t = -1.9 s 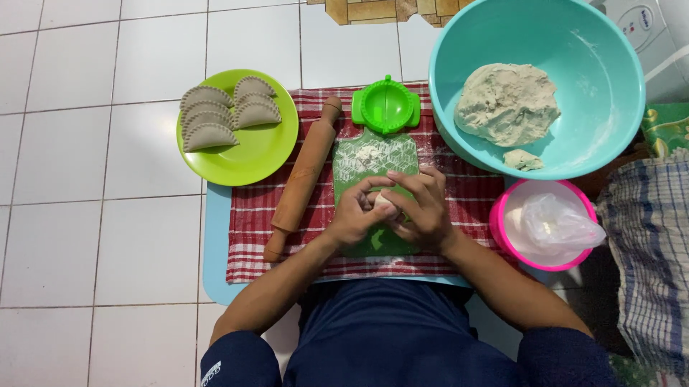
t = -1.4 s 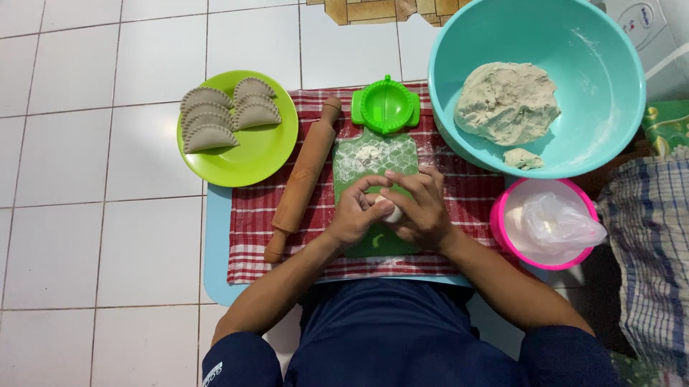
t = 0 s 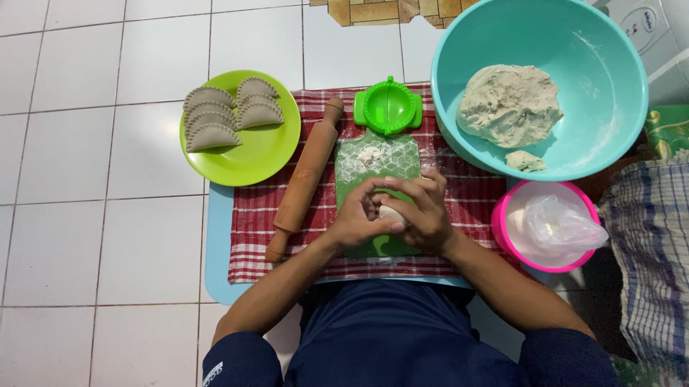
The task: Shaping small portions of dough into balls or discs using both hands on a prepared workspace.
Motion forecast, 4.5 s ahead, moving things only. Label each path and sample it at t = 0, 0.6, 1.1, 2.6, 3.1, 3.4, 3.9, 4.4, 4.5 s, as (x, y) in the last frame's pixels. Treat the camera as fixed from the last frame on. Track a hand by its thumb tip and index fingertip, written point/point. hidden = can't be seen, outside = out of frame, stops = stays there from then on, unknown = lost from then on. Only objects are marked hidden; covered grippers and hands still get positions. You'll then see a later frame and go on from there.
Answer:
small white piece of dough: (391, 215) (385, 212) (391, 213) (396, 196) (397, 193) (397, 194) (395, 196) stops
left hand: (398, 227)/(395, 186) (399, 225)/(398, 185) (397, 219)/(399, 188) (392, 201)/(391, 189) (392, 199)/(390, 185) (387, 194)/(388, 186) stops
right hand: (387, 222)/(382, 200) (386, 223)/(379, 203) (386, 217)/(383, 202) (396, 194)/(397, 187) (394, 194)/(397, 189) (394, 200)/(396, 185) (390, 204)/(398, 198) (386, 209)/(397, 206) (390, 206)/(400, 209)

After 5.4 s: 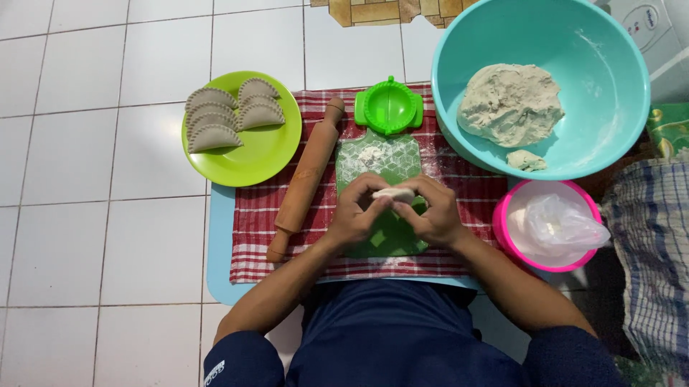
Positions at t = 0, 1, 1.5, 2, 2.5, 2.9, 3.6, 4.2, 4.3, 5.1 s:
right hand: (394, 199)/(398, 195) (399, 195)/(399, 200) (397, 197)/(398, 200) (397, 199)/(400, 201) (400, 199)/(398, 198) (397, 199)/(397, 200) (397, 199)/(396, 195) (406, 193)/(398, 179) (407, 192)/(403, 176) (406, 193)/(405, 191)

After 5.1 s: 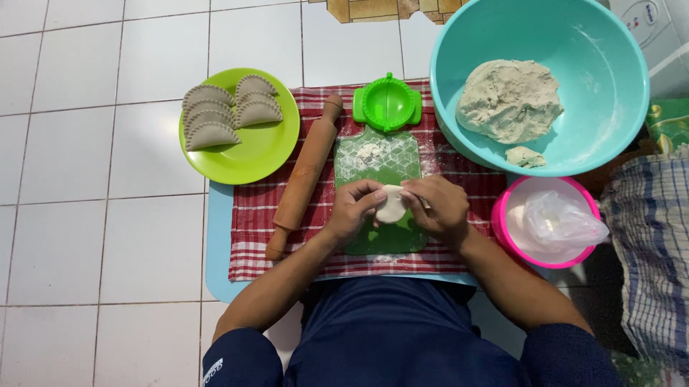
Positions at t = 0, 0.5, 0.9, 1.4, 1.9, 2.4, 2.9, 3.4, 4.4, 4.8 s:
right hand: (405, 193)/(404, 190) (417, 184)/(416, 190) (433, 167)/(429, 184) (423, 169)/(431, 178) (427, 165)/(433, 180) (422, 169)/(425, 174) (431, 161)/(433, 155) (432, 162)/(431, 150) (432, 167)/(430, 156) (425, 165)/(429, 159)

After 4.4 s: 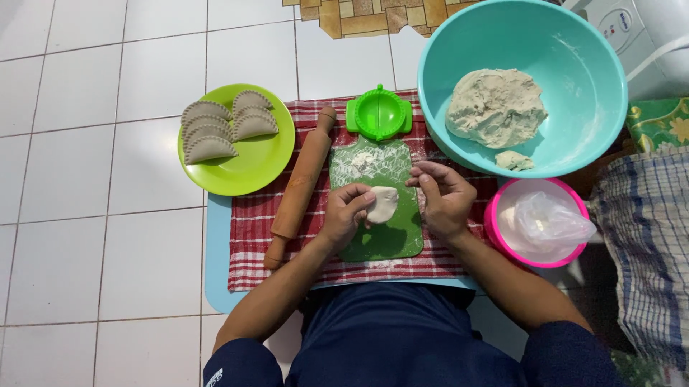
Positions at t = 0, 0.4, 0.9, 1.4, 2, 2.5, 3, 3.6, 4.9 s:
right hand: (422, 173)/(420, 163) (415, 172)/(419, 165) (422, 165)/(433, 160) (415, 180)/(409, 163) (387, 199)/(387, 194) (386, 199)/(387, 198) (388, 201)/(394, 204) (393, 197)/(391, 198) (382, 210)/(386, 204)

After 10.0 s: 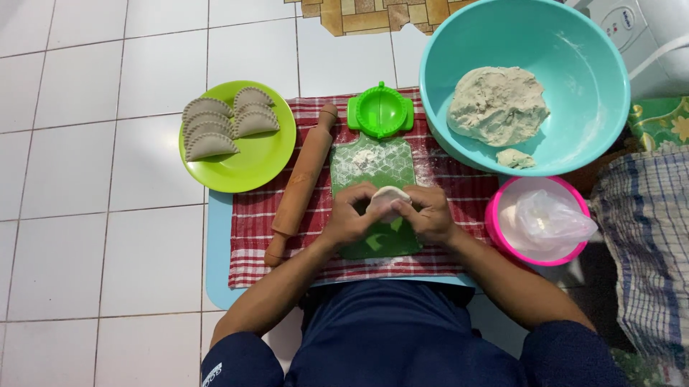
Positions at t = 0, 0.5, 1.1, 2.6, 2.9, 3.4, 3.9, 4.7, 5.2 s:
small white piece of dough: (390, 202) (379, 198) (390, 208) (389, 200) (388, 191) (389, 187) (387, 189) (377, 217) (370, 207)
left hand: (389, 204)/(383, 204) (385, 199)/(372, 207) (396, 220)/(384, 229) (388, 180)/(391, 184) (394, 199)/(387, 174) (387, 195)/(385, 174) (382, 193)/(381, 178) (393, 224)/(391, 188) (368, 184)/(380, 185)
right hand: (393, 201)/(403, 214) (385, 206)/(393, 203) (397, 204)/(405, 216) (397, 195)/(392, 185) (396, 186)/(396, 175) (397, 191)/(399, 175) (393, 193)/(392, 178) (377, 220)/(370, 205) (363, 227)/(363, 216)

